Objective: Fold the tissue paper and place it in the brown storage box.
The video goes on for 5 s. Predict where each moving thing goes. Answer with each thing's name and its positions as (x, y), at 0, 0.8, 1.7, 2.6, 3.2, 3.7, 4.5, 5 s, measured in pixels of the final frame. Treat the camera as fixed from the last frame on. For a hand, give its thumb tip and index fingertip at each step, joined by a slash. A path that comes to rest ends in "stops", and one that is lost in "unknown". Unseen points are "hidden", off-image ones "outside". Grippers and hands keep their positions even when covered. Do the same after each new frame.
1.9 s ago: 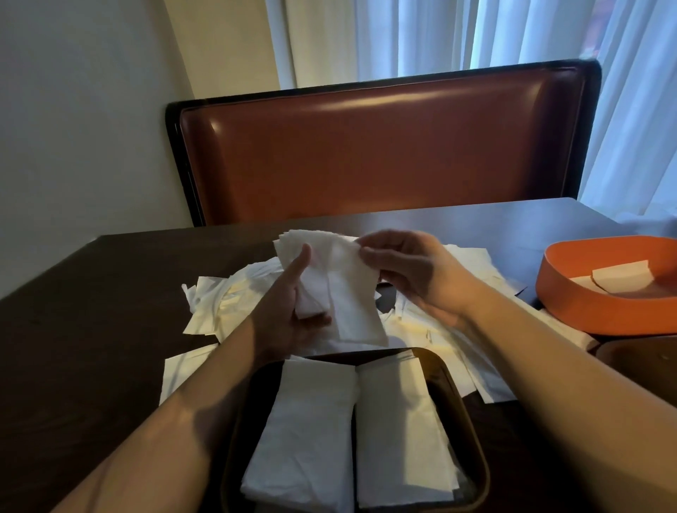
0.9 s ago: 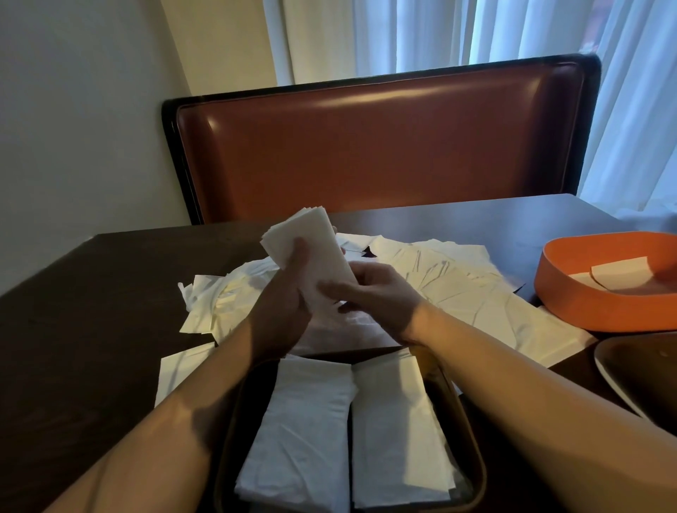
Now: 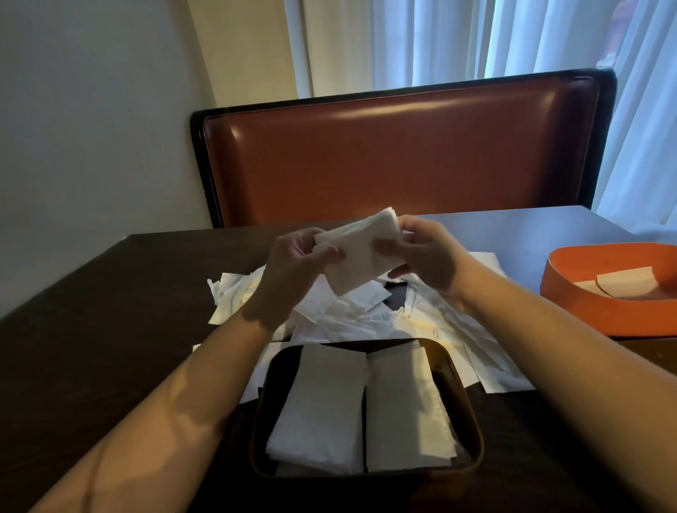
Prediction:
stack of folded white tissues: (358, 251) (412, 400) (418, 401) stops
bundle of folded white tissues: hidden hidden hidden (332, 258) (322, 257) (332, 270) (339, 275) (352, 271)
white tissue: hidden hidden hidden hidden (371, 264) (382, 277) (355, 274) (361, 266)
left hand: (342, 253)/(345, 249) (393, 416)/(377, 398) (326, 301)/(332, 290) (309, 238)/(313, 241) (305, 235)/(308, 229) (313, 244)/(326, 239) (353, 307)/(353, 267) (360, 265)/(367, 264)
right hand: (379, 245)/(374, 239) (397, 357)/(404, 314) (418, 279)/(418, 293) (383, 268)/(377, 267) (392, 244)/(387, 261) (396, 258)/(388, 260) (377, 253)/(378, 251) (392, 241)/(387, 231)

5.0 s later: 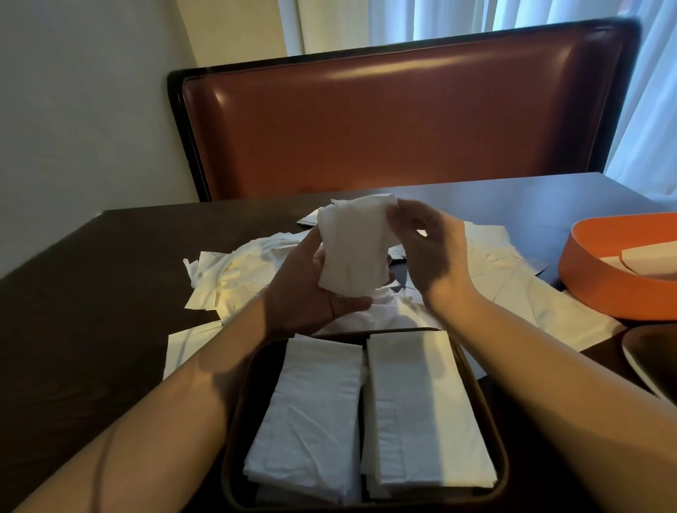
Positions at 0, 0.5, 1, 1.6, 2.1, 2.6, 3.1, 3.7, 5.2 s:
bundle of folded white tissues: (347, 249) (353, 263) (339, 251) (340, 230) (345, 264) (339, 258) (355, 247) (327, 240) (297, 234)
white tissue: (358, 243) (361, 224) (364, 262) hidden hidden hidden hidden hidden hidden
left hand: (356, 242)/(364, 240) (377, 284)/(379, 262) (323, 215)/(377, 243) (331, 216)/(356, 227) (327, 258)/(331, 241) (315, 252)/(323, 236) (325, 256)/(329, 236) (336, 258)/(367, 244) (313, 228)/(329, 218)
right hand: (394, 214)/(388, 201) (408, 202)/(405, 201) (372, 221)/(365, 217) (356, 233)/(359, 239) (355, 281)/(370, 271) (364, 257)/(370, 265) (373, 231)/(373, 233) (376, 229)/(370, 218) (380, 245)/(375, 245)

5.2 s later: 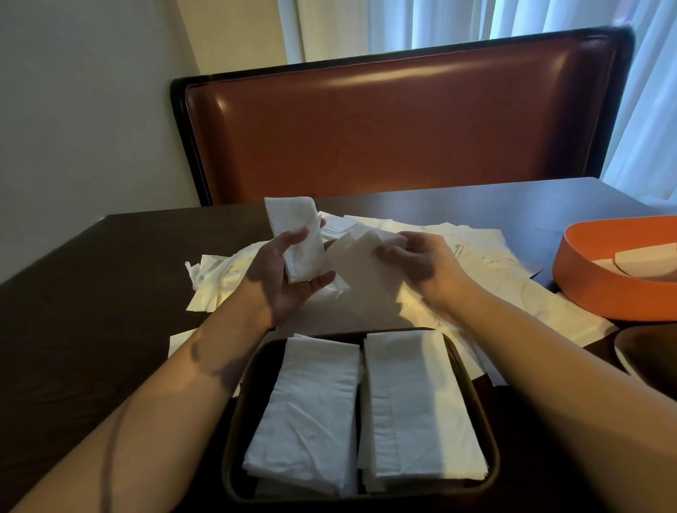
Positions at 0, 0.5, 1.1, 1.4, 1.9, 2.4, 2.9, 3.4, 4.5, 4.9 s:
bundle of folded white tissues: (296, 237) (297, 236) (274, 223) (251, 210) (324, 254) (349, 264) (237, 224) (230, 224) (289, 230) (305, 224)
white tissue: (365, 264) (369, 256) (344, 257) (388, 263) (361, 260) (352, 266) hidden hidden hidden hidden
left hand: (312, 231)/(327, 221) (315, 231)/(325, 231) (312, 241)/(308, 224) (275, 215)/(273, 214) (326, 221)/(364, 250) (329, 223)/(391, 263) (260, 211)/(261, 213) (247, 209)/(249, 208) (317, 225)/(314, 215) (336, 247)/(322, 218)
right hand: (377, 248)/(373, 248) (373, 250)/(369, 239) (358, 285)/(363, 265) (387, 245)/(384, 241) (371, 234)/(370, 228) (360, 236)/(363, 238) (349, 261)/(355, 241) (331, 266)/(333, 260) (378, 230)/(369, 228) (377, 242)/(359, 233)

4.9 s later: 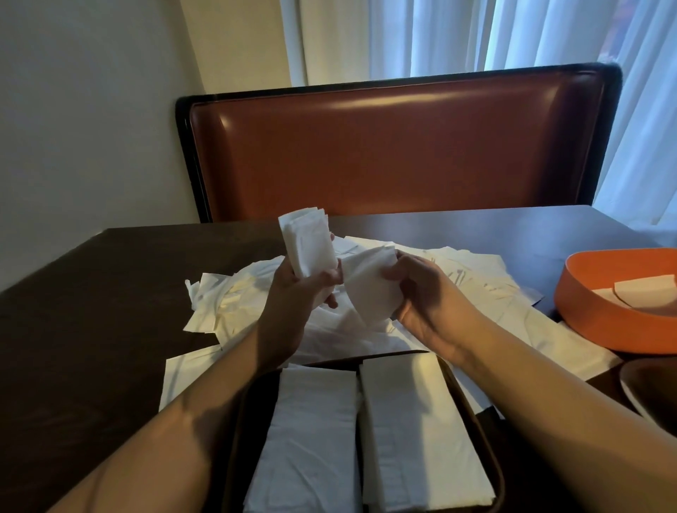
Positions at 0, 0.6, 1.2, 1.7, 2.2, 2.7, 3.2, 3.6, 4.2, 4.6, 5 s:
bundle of folded white tissues: (310, 248) (292, 235) (303, 237) (301, 254) (349, 289) (293, 258) (292, 257) (292, 257) (338, 267) (354, 293) (334, 260)
white tissue: (371, 283) (352, 295) (348, 296) (376, 294) (352, 293) hidden hidden hidden hidden hidden hidden
white tissue: hidden hidden hidden hidden hidden hidden hidden (388, 287) (353, 306) (355, 296) hidden
left hand: (341, 271)/(327, 243) (331, 261)/(315, 237) (337, 264)/(319, 237) (327, 249)/(329, 235) (336, 249)/(388, 284) (287, 229)/(319, 232) (285, 229)/(317, 232) (290, 230)/(318, 233) (337, 256)/(380, 289) (358, 259)/(391, 298) (329, 244)/(357, 249)
right hand: (383, 269)/(365, 259) (380, 281)/(362, 275) (356, 272)/(356, 261) (387, 261)/(383, 265) (371, 256)/(369, 250) (356, 308)/(379, 320) (367, 292)/(375, 294) (382, 273)/(390, 278) (358, 274)/(355, 261) (366, 254)/(371, 240) (378, 245)/(364, 266)

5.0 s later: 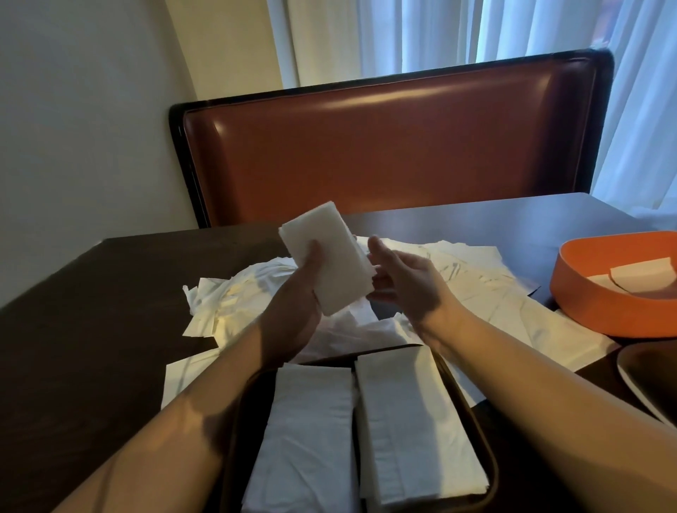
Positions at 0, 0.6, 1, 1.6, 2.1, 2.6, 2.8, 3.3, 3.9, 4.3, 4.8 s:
bundle of folded white tissues: (327, 258) (344, 292) (353, 282) (344, 288) (328, 278) (326, 276) (324, 274) (315, 270) (324, 274) (321, 270) (302, 257)
white tissue: hidden hidden hidden hidden hidden (389, 277) (384, 284) (388, 255) (368, 275) (363, 275) (342, 255)
left hand: (321, 243)/(349, 247) (333, 292)/(337, 274) (305, 241)/(355, 278) (357, 285)/(380, 298) (341, 269)/(373, 271) (337, 267)/(368, 267) (337, 264)/(366, 264) (326, 259)/(349, 256) (315, 243)/(355, 264) (343, 280)/(345, 277) (330, 265)/(323, 253)
right hand: (369, 241)/(358, 263) (360, 299)/(368, 289) (366, 260)/(363, 251) (361, 260)/(360, 248) (456, 263)/(470, 272) (407, 238)/(416, 249) (393, 285)/(400, 272) (405, 241)/(400, 252) (375, 248)/(363, 246) (367, 248)/(371, 247) (408, 215)/(416, 210)

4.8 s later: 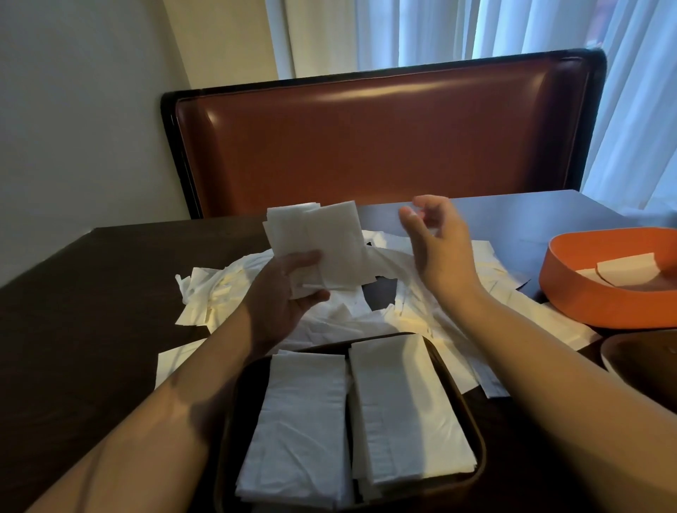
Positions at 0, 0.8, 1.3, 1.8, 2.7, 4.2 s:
bundle of folded white tissues: (296, 246) (311, 249) (324, 267) (310, 250) (318, 264) (307, 254)
white tissue: (336, 245) (359, 260) (345, 269) (378, 228) (343, 268) hidden
left hand: (324, 255)/(318, 243) (331, 255)/(333, 243) (307, 226)/(367, 259) (306, 230)/(336, 235) (293, 222)/(359, 252) (331, 254)/(334, 238)
right hand: (402, 206)/(410, 202) (367, 228)/(364, 217) (353, 228)/(355, 219) (403, 195)/(398, 189) (358, 229)/(351, 222) (374, 214)/(367, 207)

